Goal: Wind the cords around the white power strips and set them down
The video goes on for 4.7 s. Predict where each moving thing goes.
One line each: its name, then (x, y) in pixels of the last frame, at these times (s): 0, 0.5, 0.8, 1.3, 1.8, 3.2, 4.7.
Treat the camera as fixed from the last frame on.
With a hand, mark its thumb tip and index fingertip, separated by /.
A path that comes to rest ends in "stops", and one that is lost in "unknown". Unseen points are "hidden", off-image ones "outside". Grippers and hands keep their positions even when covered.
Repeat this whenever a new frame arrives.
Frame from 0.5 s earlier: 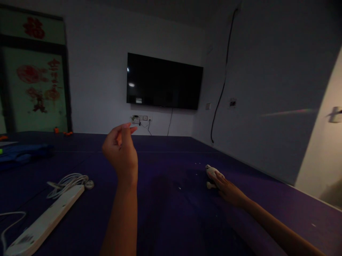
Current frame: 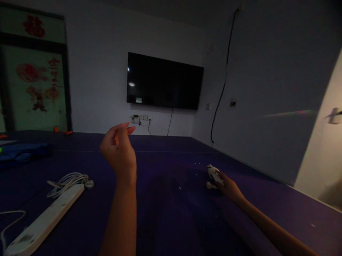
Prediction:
left hand: (123, 126)/(129, 126) (122, 125)/(130, 126) (125, 125)/(133, 126) (130, 125)/(138, 126) (136, 125)/(143, 127) stops

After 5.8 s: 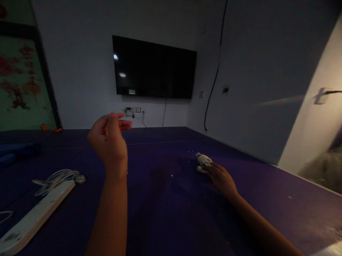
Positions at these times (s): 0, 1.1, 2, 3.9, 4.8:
left hand: (115, 115)/(125, 117) (114, 114)/(124, 117) (114, 113)/(125, 115) (154, 126)/(158, 129) (199, 169)/(198, 163)
right hand: (210, 174)/(206, 167) (218, 166)/(218, 165) (211, 169)/(214, 164) unknown

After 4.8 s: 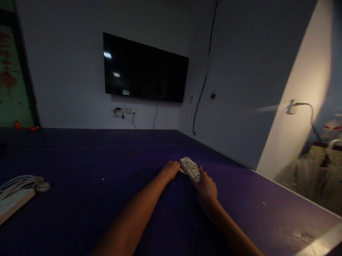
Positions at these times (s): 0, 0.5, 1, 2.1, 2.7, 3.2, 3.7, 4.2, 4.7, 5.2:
long white power strip with loosely coiled cord: (12, 203) (12, 203) (12, 203) (12, 203) (12, 203) (12, 203) outside (76, 201) (89, 210) (86, 201)
left hand: (181, 174)/(180, 168) (177, 173)/(176, 167) (177, 171)/(176, 166) (107, 194)/(113, 188) (102, 195)/(106, 191) (73, 190)/(70, 183) (26, 201)/(4, 203) (104, 195)/(102, 178) (110, 216)/(115, 193) (107, 205)/(115, 189)
right hand: (193, 178)/(200, 168) (193, 179)/(195, 174) (189, 177)/(193, 173) (190, 177)/(192, 172) (137, 188)/(133, 184) (124, 199)/(121, 196) (127, 196)/(124, 189) (143, 180)/(140, 177) (141, 183)/(147, 174) (137, 184)/(142, 176)

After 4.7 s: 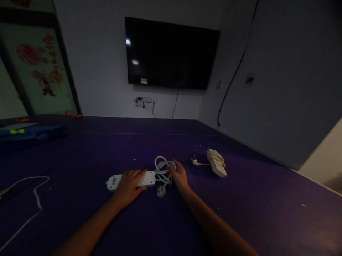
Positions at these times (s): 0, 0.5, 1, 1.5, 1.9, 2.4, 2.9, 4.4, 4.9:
long white power strip with loosely coiled cord: (132, 180) (130, 173) (131, 172) (131, 173) (131, 173) (131, 174) (130, 173) stops
left hand: (145, 187)/(147, 171) (142, 179)/(147, 168) (164, 193)/(162, 179) (160, 191)/(161, 177) (161, 191)/(162, 173) (165, 205)/(167, 178) (162, 194)/(162, 173) (161, 187)/(161, 169) (160, 185)/(159, 166)
right hand: (168, 166)/(172, 160) (165, 167)/(168, 161) (169, 164)/(168, 162) (167, 168)/(168, 162) (169, 169)/(168, 161) (165, 173)/(169, 158) (164, 175)/(167, 158) (164, 176)/(162, 160) (167, 176)/(162, 167)

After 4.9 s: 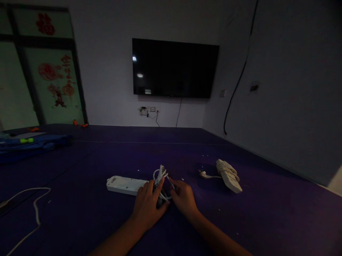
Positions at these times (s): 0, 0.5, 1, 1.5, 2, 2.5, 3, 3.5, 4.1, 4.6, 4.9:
left hand: (165, 202)/(164, 179) (166, 201)/(162, 178) (158, 202)/(160, 179) (152, 196)/(158, 179) (157, 199)/(157, 180) (157, 194)/(159, 181) (153, 192)/(160, 183) (154, 194)/(158, 179) (157, 201)/(162, 183) (165, 205)/(166, 189) (165, 204)/(166, 189)
right hand: (173, 191)/(167, 180) (176, 192)/(171, 182) (167, 195)/(165, 187) (162, 217)/(155, 202) (161, 203)/(160, 201) (173, 183)/(170, 197) (163, 194)/(163, 205) (156, 204)/(160, 213) (171, 192)/(163, 181) (167, 197)/(162, 184) (167, 196)/(162, 184)

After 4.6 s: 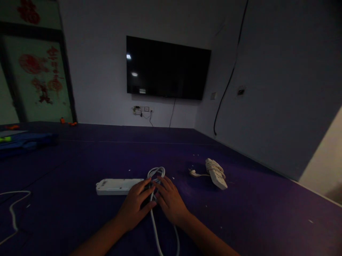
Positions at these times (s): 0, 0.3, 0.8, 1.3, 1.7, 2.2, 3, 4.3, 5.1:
long white power strip with loosely coiled cord: (121, 186) (121, 186) (121, 187) (122, 186) (127, 179) (140, 169) stops
left hand: (154, 203)/(156, 188) (154, 203)/(156, 188) (148, 196)/(151, 183) (148, 195)/(148, 185) (142, 194)/(146, 182) (132, 185)/(139, 176) (125, 190)/(131, 185) (157, 218)/(154, 207) (154, 215)/(147, 209)
right hand: (157, 195)/(152, 183) (157, 195)/(153, 183) (159, 191)/(156, 181) (159, 192)/(156, 184) (157, 195)/(156, 187) (148, 212)/(146, 199) (155, 202)/(150, 204) (159, 191)/(154, 186) (162, 189)/(156, 188)

